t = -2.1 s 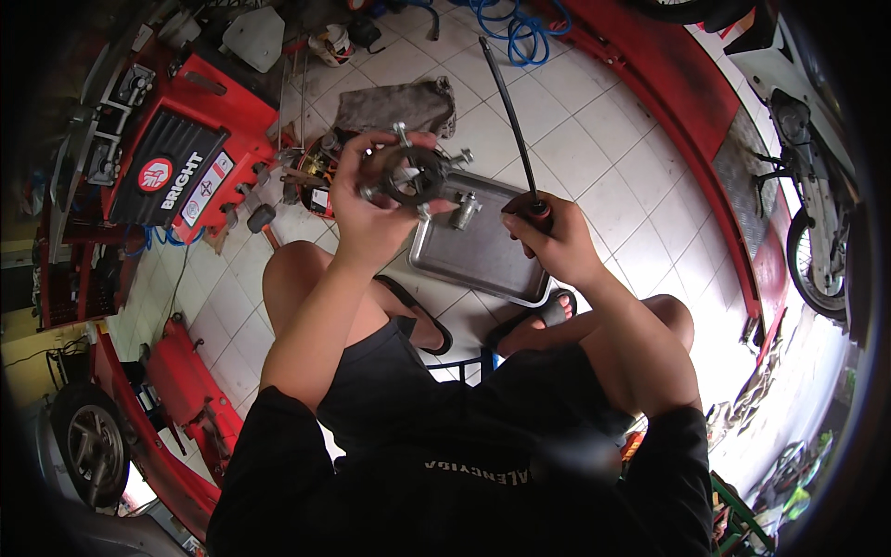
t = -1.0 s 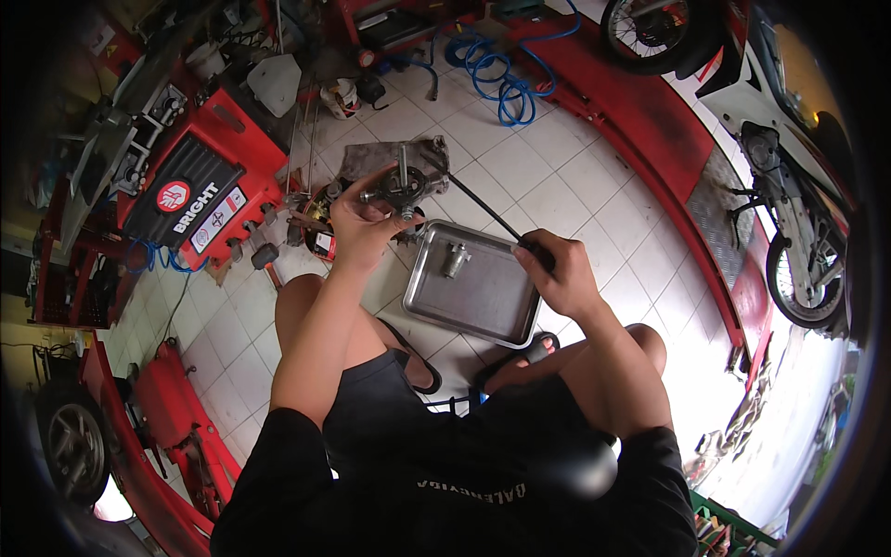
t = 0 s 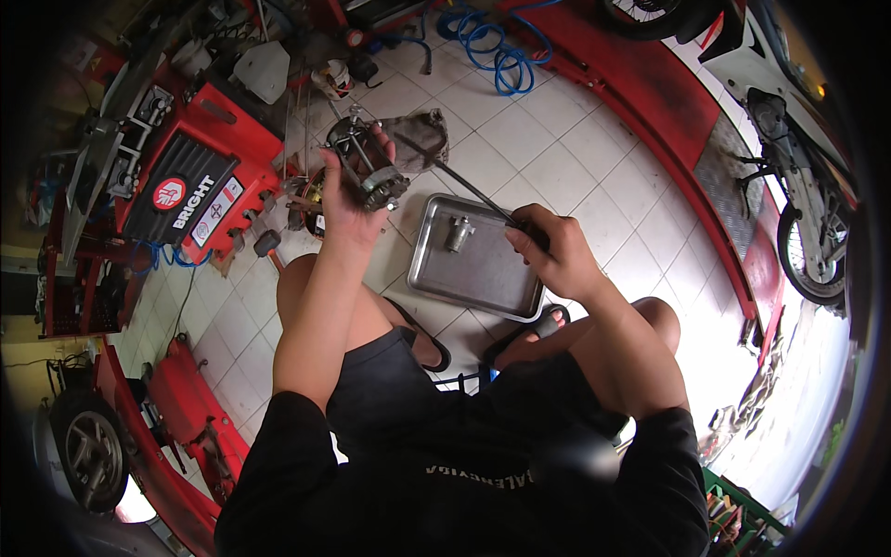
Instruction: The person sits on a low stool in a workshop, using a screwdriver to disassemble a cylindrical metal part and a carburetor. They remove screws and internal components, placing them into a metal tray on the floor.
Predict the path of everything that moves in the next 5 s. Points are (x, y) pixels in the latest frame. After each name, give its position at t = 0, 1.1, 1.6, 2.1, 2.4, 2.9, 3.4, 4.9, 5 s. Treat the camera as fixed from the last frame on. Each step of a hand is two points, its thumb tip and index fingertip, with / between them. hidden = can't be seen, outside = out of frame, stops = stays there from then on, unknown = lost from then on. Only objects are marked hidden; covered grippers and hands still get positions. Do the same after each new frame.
cylindrical metal cage tool with sprocket and bolts: (365, 163) (400, 183) (407, 184) (408, 187) (414, 195) (424, 183) (415, 210) stops
long screwdriver with red and black handle: (475, 192) (448, 195) (459, 187) (457, 199) (463, 195) (478, 196) (467, 213) (445, 205) (445, 203)
left hand: (315, 151)/(360, 129) (353, 163)/(400, 149) (369, 168)/(408, 149) (361, 166)/(406, 150) (372, 183)/(413, 148) (324, 159)/(411, 137) (360, 160)/(383, 163) (372, 158)/(382, 161) (373, 159)/(382, 162)
right hand: (510, 236)/(514, 226) (426, 238)/(426, 242) (429, 240)/(437, 242) (431, 247)/(434, 247) (435, 256)/(444, 253) (452, 252)/(460, 250) (452, 259)/(451, 259) (445, 248)/(456, 248) (448, 251)/(455, 249)

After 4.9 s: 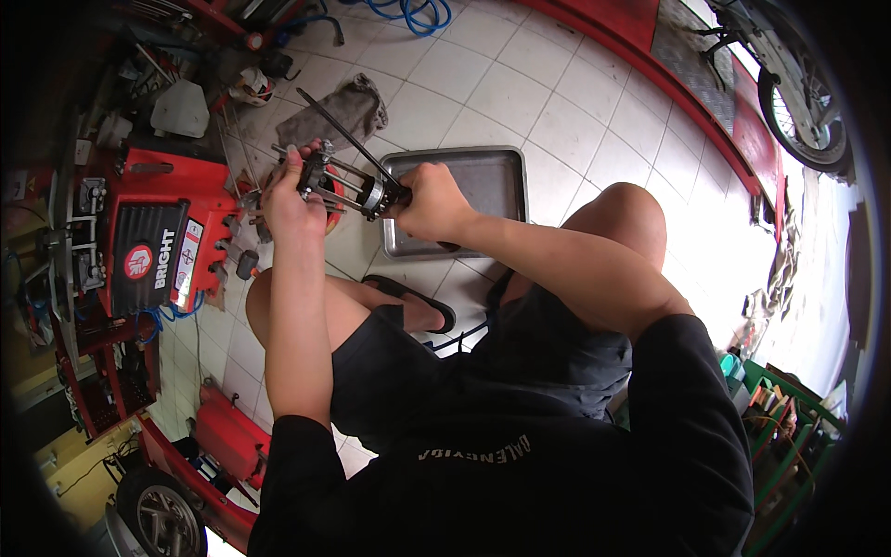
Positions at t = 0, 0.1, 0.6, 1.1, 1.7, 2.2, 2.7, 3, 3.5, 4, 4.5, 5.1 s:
cylindrical metal cage tool with sprocket and bolts: (345, 184) (344, 186) (336, 184) (338, 173) (326, 191) (319, 189) (311, 188) (312, 187) (311, 173) stops
long screwdriver with red and black handle: (376, 167) (374, 166) (373, 156) (398, 146) (369, 156) (396, 163) (388, 175) (388, 176) (385, 180) (381, 189) (375, 198) (370, 177)
left hand: (288, 151)/(300, 149) (288, 152)/(299, 150) (263, 161)/(289, 147) (284, 180)/(316, 126) (303, 168)/(340, 171) (264, 166)/(305, 163) (255, 166)/(295, 158) (252, 172)/(295, 158) (265, 165)/(299, 147) (268, 161)/(309, 147) stops
right hand: (391, 211)/(404, 206) (394, 214)/(403, 208) (387, 211)/(399, 208) (385, 216)/(398, 211) (388, 228)/(403, 212) (394, 222)/(395, 215) (394, 230)/(393, 225) (393, 233)/(392, 227) (396, 239)/(396, 232) (394, 248)/(397, 240) (392, 211)/(385, 238) (396, 208)/(398, 225)

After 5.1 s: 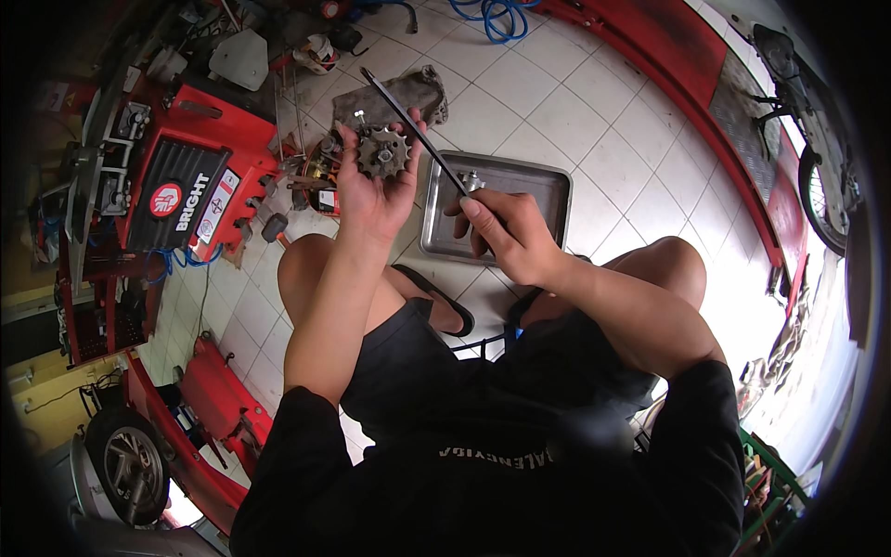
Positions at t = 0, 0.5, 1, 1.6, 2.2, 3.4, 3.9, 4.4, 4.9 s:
cylindrical metal cage tool with sprocket and bolts: (380, 150) (378, 151) (369, 151) (363, 151) (346, 151) (354, 150) (360, 149) (360, 141) (368, 142)
long screwdriver with red and black handle: (444, 168) (435, 192) (441, 166) (445, 183) (447, 177) hidden (445, 173) (448, 178) (453, 187)
left hand: (341, 126)/(389, 122) (340, 130)/(384, 125) (330, 133)/(378, 122) (330, 133)/(366, 121) (314, 131)/(340, 122) (324, 128)/(370, 115) (334, 127)/(371, 117) (322, 129)/(368, 119) (367, 129)/(380, 114)
right hand: (464, 205)/(459, 222) (457, 213)/(462, 228) (470, 194)/(485, 213) (476, 204)/(482, 197) (483, 198)/(490, 195) unknown

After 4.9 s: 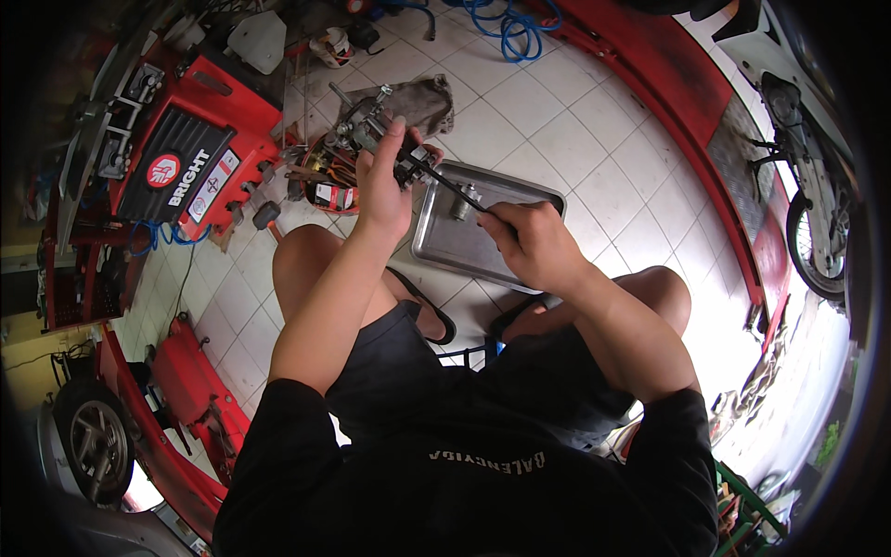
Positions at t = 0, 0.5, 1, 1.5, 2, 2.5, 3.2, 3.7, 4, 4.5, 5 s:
cylindrical metal cage tool with sprocket and bolts: (384, 139) (387, 137) (386, 137) (387, 138) (387, 138) (402, 140) (450, 176) (471, 203) (473, 198) (464, 211) (468, 213)
long screwdriver with red and black handle: (462, 195) (464, 205) (464, 207) (464, 209) (463, 209) (491, 159) (530, 148) (534, 148) (532, 147) (573, 170) (578, 169)
left hand: (387, 127)/(399, 114) (417, 137)/(406, 115) (414, 139)/(405, 112) (413, 140)/(406, 115) (413, 140)/(406, 116) (376, 127)/(427, 120) (415, 138)/(492, 160) (453, 160)/(492, 191) (469, 189)/(491, 202) (480, 238)/(474, 167) (486, 240)/(482, 163)
right hand: (486, 221)/(494, 227) (478, 229)/(490, 241) (476, 230)/(486, 242) (474, 231)/(484, 243) (474, 231)/(484, 242) (505, 191)/(502, 207) (505, 177)/(509, 180) (495, 188)/(515, 161) (494, 191)/(509, 158) (509, 226)/(515, 194) (517, 223)/(516, 205)

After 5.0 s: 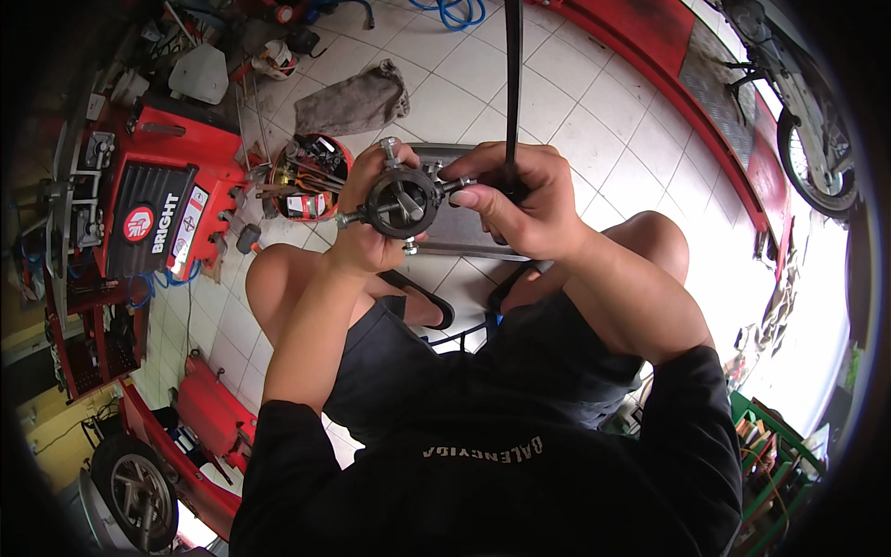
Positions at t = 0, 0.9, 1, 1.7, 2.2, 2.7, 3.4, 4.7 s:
cylindrical metal cage tool with sprocket and bolts: (402, 201) (399, 195) (398, 195) (404, 190) (399, 184) (403, 184) (403, 181) (403, 190)
long screwdriver with red and black handle: (512, 123) (503, 119) (505, 119) (517, 108) (508, 105) (523, 106) (511, 108) (485, 117)
left hand: (434, 222)/(405, 144) (422, 213)/(388, 140) (421, 213)/(388, 140) (421, 211)/(389, 139) (419, 209)/(381, 138) (423, 213)/(388, 139) (424, 212)/(386, 136) (433, 237)/(416, 158)
right hand: (456, 198)/(452, 179) (452, 194)/(448, 173) (452, 194)/(449, 174) (461, 167)/(463, 163) (458, 177)/(455, 147) (472, 156)/(458, 137) (458, 172)/(458, 147) (449, 178)/(452, 162)

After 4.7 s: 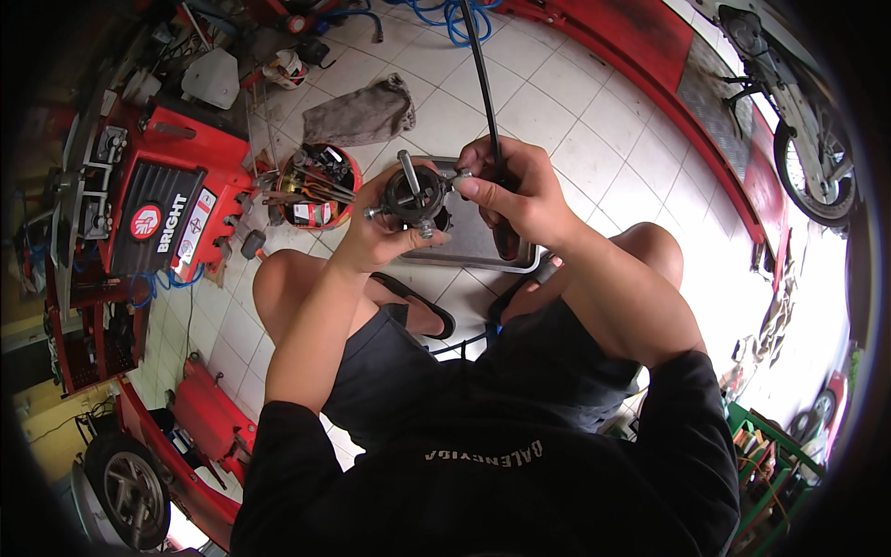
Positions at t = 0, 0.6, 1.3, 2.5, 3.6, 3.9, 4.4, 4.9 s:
long screwdriver with red and black handle: (493, 131) (487, 127) (476, 144) (477, 143) (478, 143) (477, 143) (477, 141) (469, 143)
left hand: (441, 241)/(427, 167) (431, 241)/(439, 169) (417, 234)/(440, 177) (425, 240)/(431, 180) (432, 242)/(431, 173) (428, 246)/(440, 178) (429, 241)/(433, 185) (418, 235)/(423, 185)
right hand: (459, 186)/(461, 172) (458, 193)/(463, 176) (456, 185)/(461, 184) (454, 194)/(461, 186) (456, 203)/(462, 192) (457, 205)/(464, 192) (456, 198)/(461, 186) (448, 187)/(455, 186)

